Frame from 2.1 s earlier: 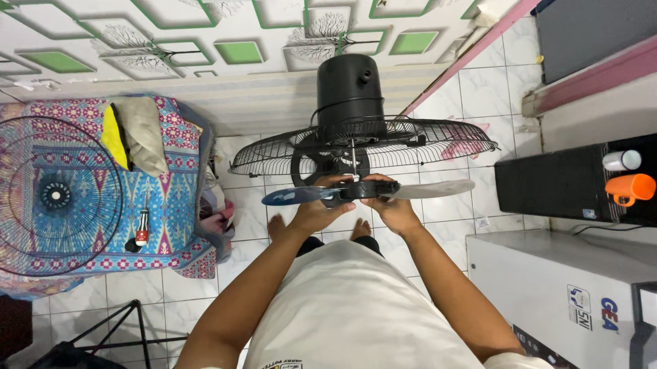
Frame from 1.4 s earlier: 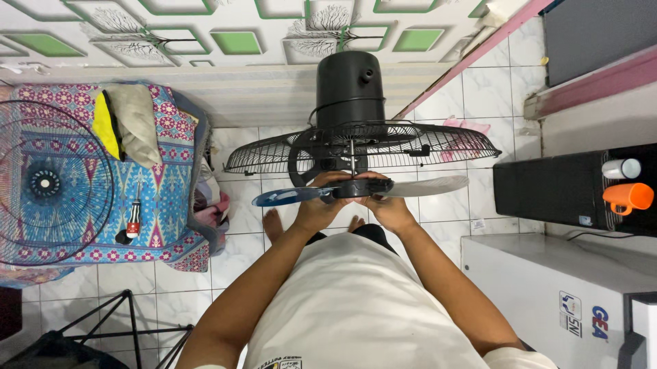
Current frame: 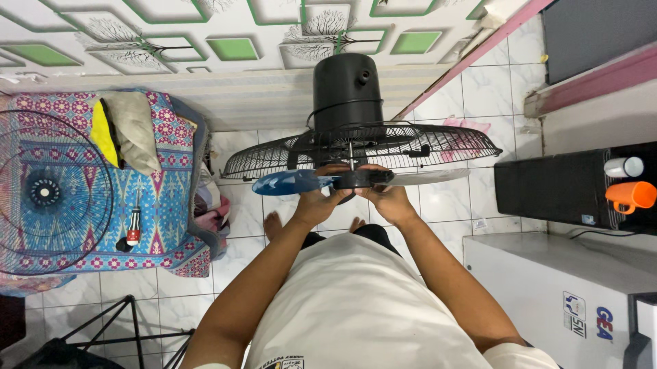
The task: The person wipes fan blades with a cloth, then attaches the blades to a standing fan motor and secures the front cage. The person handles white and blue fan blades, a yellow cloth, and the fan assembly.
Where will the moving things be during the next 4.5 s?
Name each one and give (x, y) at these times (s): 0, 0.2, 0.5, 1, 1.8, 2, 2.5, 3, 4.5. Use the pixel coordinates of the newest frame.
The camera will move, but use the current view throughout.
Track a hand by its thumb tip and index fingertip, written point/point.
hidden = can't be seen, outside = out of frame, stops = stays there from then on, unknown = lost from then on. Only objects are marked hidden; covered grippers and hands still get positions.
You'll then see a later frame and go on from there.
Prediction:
three-blade fan propeller with black hub: (353, 179) (354, 178) (354, 177) (354, 177) (351, 172) (351, 171) (350, 170) (352, 170) (365, 166)
left hand: (354, 191)/(348, 172) (353, 188)/(346, 168) (353, 188)/(344, 160) (353, 186)/(346, 162) (350, 180)/(341, 161) (349, 179)/(339, 160) (348, 178)/(340, 161) (349, 182)/(341, 160) (356, 170)/(376, 149)
right hand: (357, 191)/(359, 172) (356, 188)/(358, 168) (355, 188)/(358, 164) (355, 189)/(356, 163) (353, 184)/(355, 163) (353, 183)/(356, 162) (352, 182)/(354, 161) (354, 181)/(357, 162) (357, 176)/(363, 155)

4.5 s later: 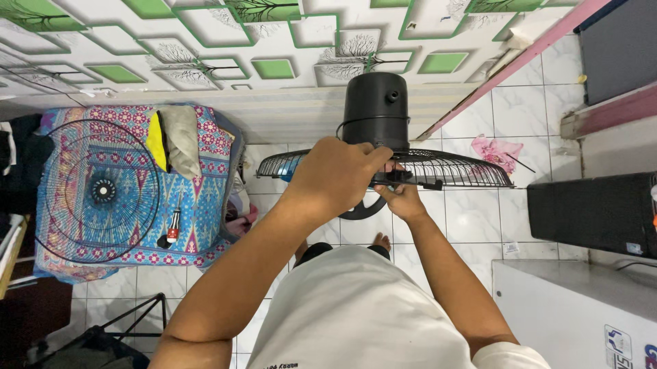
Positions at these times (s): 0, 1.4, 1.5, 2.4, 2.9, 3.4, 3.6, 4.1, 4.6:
three-blade fan propeller with black hub: (382, 177) (371, 175) (372, 174) (367, 174) (367, 176) (367, 174) (368, 173) (366, 176) (372, 175)
left hand: (362, 173)/(382, 155) (360, 190)/(355, 174) (362, 189)/(359, 169) stops
right hand: (373, 186)/(381, 167) (387, 202)/(391, 199) (390, 196)/(401, 183) (373, 186)/(375, 171) (369, 189)/(373, 169) (367, 188)/(370, 171) (367, 187)/(371, 169) (373, 189)/(385, 180) (371, 214)/(375, 198)

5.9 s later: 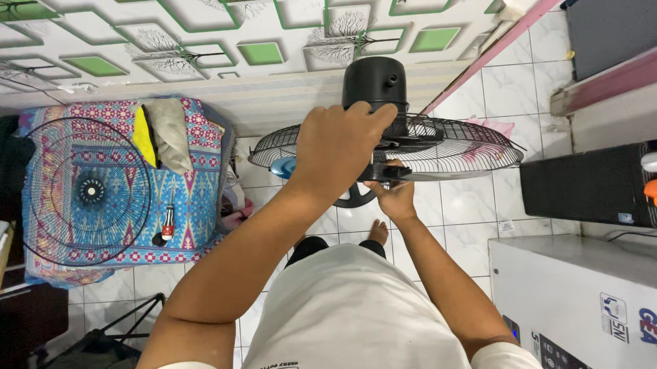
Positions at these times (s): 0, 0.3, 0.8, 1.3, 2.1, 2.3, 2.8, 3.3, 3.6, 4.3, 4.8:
three-blade fan propeller with black hub: (378, 172) (378, 175) (380, 180) (380, 176) (379, 180) (360, 225) (371, 213) (373, 214) (375, 211) (377, 210) (370, 215)
left hand: (368, 132)/(380, 116) (369, 135)/(381, 120) (372, 133)/(378, 128) (368, 131)/(381, 115) (372, 129)/(381, 121) (360, 118)/(373, 106) (370, 118)/(382, 94) (373, 163)/(364, 170) (378, 158)/(377, 168) (347, 174)/(346, 163) (299, 204)/(303, 182)
right hand: (364, 182)/(378, 171) (363, 184)/(376, 172) (368, 189)/(379, 175) (374, 186)/(380, 171) (372, 190)/(380, 174) (362, 224)/(363, 207) (369, 229)/(373, 199) (376, 225)/(375, 204) (376, 223)/(377, 203) (379, 221)/(378, 201) (379, 232)/(379, 215)

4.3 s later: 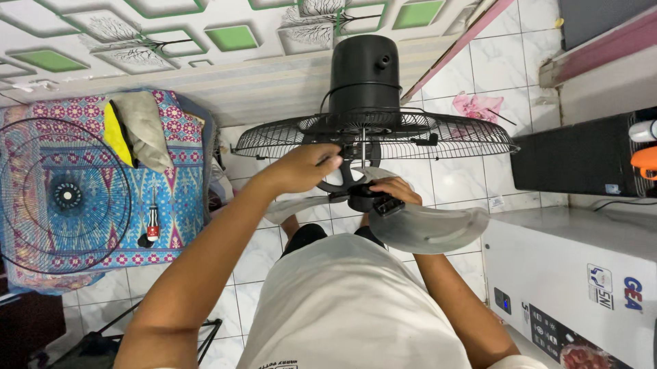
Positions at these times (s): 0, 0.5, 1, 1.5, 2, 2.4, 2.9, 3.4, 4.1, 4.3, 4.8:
three-blade fan propeller with black hub: (370, 199) (363, 205) (366, 202) (355, 194) (358, 183) stops
black standing fan with rear cage: (365, 111) (365, 111) (365, 111) (365, 111) (365, 111) (360, 117) (362, 119) stops
left hand: (337, 162)/(336, 150) (288, 196)/(291, 173) (320, 205)/(321, 179) (353, 205)/(340, 164) (354, 184)/(351, 162) (354, 183)/(351, 161) (356, 181)/(352, 161) (356, 181)/(352, 158) (357, 168)/(355, 155) (358, 173)/(356, 158) (351, 177)/(355, 156)
right hand: (373, 210)/(371, 190) (372, 222)/(372, 204) (373, 223)/(373, 204) (362, 201)/(360, 186) (358, 190)/(365, 173) (360, 190)/(365, 171) (362, 188)/(366, 170) (360, 189)/(366, 173) (375, 180)/(368, 179) (374, 178)/(369, 178) (365, 188)/(371, 173)

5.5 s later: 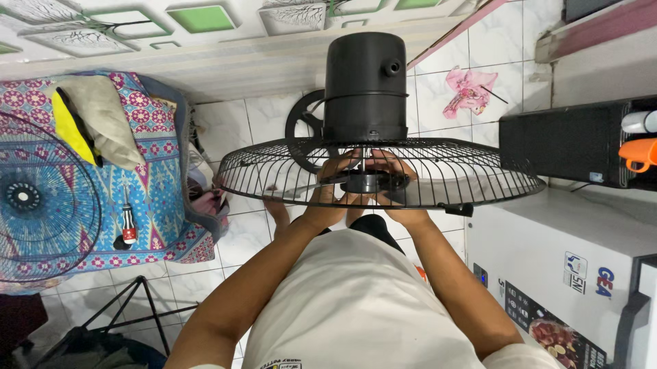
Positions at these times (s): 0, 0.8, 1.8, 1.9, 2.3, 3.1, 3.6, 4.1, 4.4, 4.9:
three-blade fan propeller with black hub: (362, 182) (357, 176) (357, 178) (358, 176) (359, 171) (356, 174) (356, 176) (354, 173) (356, 170) (374, 173)
left hand: (362, 187)/(355, 159) (356, 182)/(351, 157) (358, 191)/(352, 159) (358, 190)/(353, 157) (352, 181)/(352, 159) (354, 186)/(352, 162) (354, 187)/(352, 165) (353, 186)/(350, 163) (356, 181)/(339, 151) (385, 196)/(383, 195)
right hand: (363, 190)/(372, 155) (357, 188)/(367, 157) (363, 189)/(366, 158) (366, 184)/(366, 155) (363, 182)/(374, 152) (359, 185)/(369, 161) (360, 188)/(364, 164) (359, 184)/(366, 162) (358, 182)/(368, 162) (367, 178)/(376, 154)

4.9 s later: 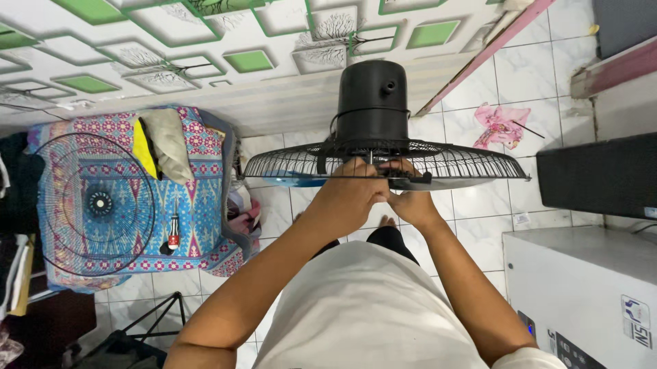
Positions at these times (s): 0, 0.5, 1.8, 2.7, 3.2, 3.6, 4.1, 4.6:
three-blade fan propeller with black hub: (378, 181) (383, 172) (385, 171) (390, 172) (393, 172) (388, 173) (386, 175) (382, 180)
left hand: (384, 199)/(381, 198) (370, 188)/(376, 164) (374, 184)/(378, 162) (379, 183)/(391, 163) (391, 188)/(399, 163) (377, 183)/(392, 163) (374, 184)/(385, 165) (372, 189)/(378, 165)

